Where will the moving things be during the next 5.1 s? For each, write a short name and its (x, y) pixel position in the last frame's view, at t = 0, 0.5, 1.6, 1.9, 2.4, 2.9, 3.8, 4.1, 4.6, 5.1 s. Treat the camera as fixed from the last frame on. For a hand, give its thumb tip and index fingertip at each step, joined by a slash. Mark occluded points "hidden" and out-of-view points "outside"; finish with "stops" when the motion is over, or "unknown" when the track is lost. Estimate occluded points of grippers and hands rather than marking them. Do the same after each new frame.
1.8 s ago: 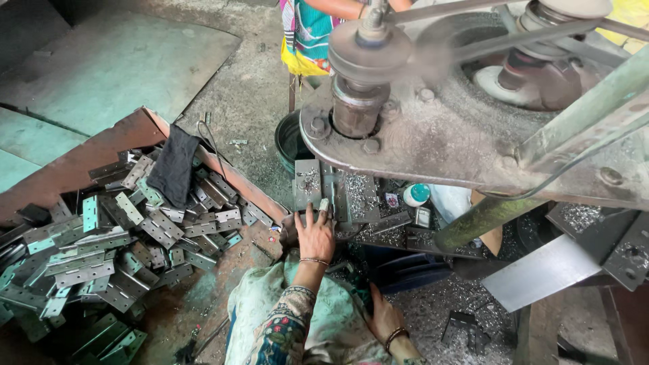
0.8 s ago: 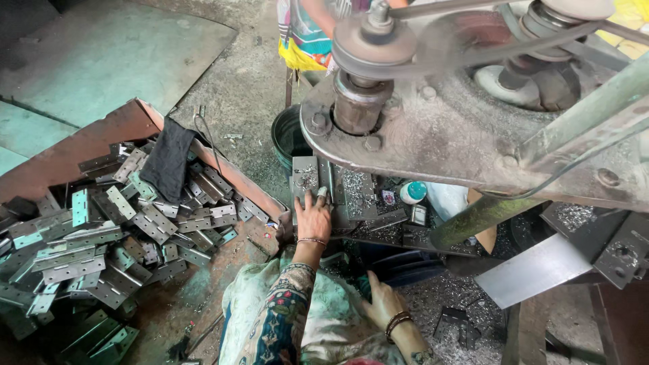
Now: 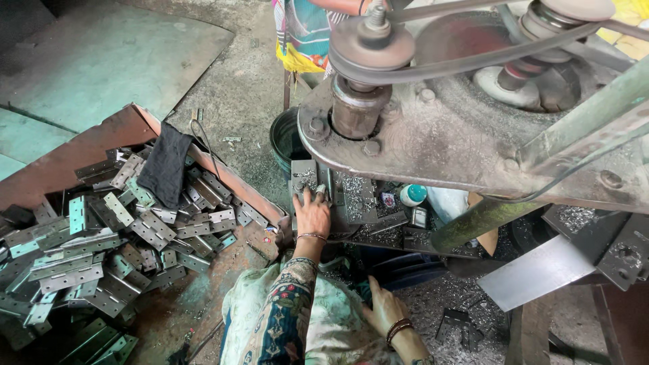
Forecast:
steel butt hinge: (330, 184) (331, 185) (328, 186) (330, 184) (331, 183) (333, 214) (352, 220) (336, 212) (330, 205) (332, 202)
left hand: (324, 210)/(322, 207) (323, 213)/(325, 202) (324, 209)/(322, 205) (325, 203)/(324, 199) (326, 198)/(324, 194) (332, 241)/(327, 232) (321, 229)/(321, 214) (326, 229)/(322, 217) (332, 228)/(327, 220) (332, 226)/(328, 216)
right hand: (366, 307)/(374, 273) (367, 307)/(375, 272) (374, 316)/(370, 285) (367, 311)/(375, 281) (371, 311)/(371, 282) (368, 308)/(375, 274) (367, 232)/(372, 218) (350, 242)/(343, 225) (363, 314)/(370, 276) (371, 310)/(375, 274)

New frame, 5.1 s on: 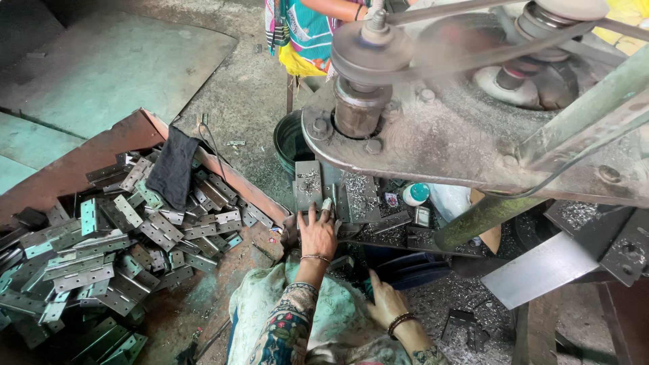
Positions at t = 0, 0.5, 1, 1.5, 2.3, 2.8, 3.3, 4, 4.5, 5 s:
steel butt hinge: (334, 201) (336, 198) (333, 188) (336, 189) (337, 178) stops
steel butt hinge: hidden hidden hidden hidden hidden (191, 268) (181, 265) (202, 280) (341, 217) (338, 215)
left hand: (334, 223)/(330, 214) (333, 220)/(331, 211) (327, 210)/(328, 202) (334, 214)/(332, 206) (278, 247)/(274, 230) (197, 300)/(186, 286) (202, 273)/(174, 274) (226, 291)/(196, 281) (329, 232)/(316, 213) (340, 246)/(340, 227)
right hand: (374, 306)/(377, 271) (371, 309)/(378, 273) (370, 305)/(377, 271) (373, 310)/(377, 274) (372, 306)/(378, 273) (373, 297)/(378, 263) (361, 291)/(361, 260) (375, 302)/(380, 270) (371, 300)/(377, 268) (371, 298)/(377, 267)

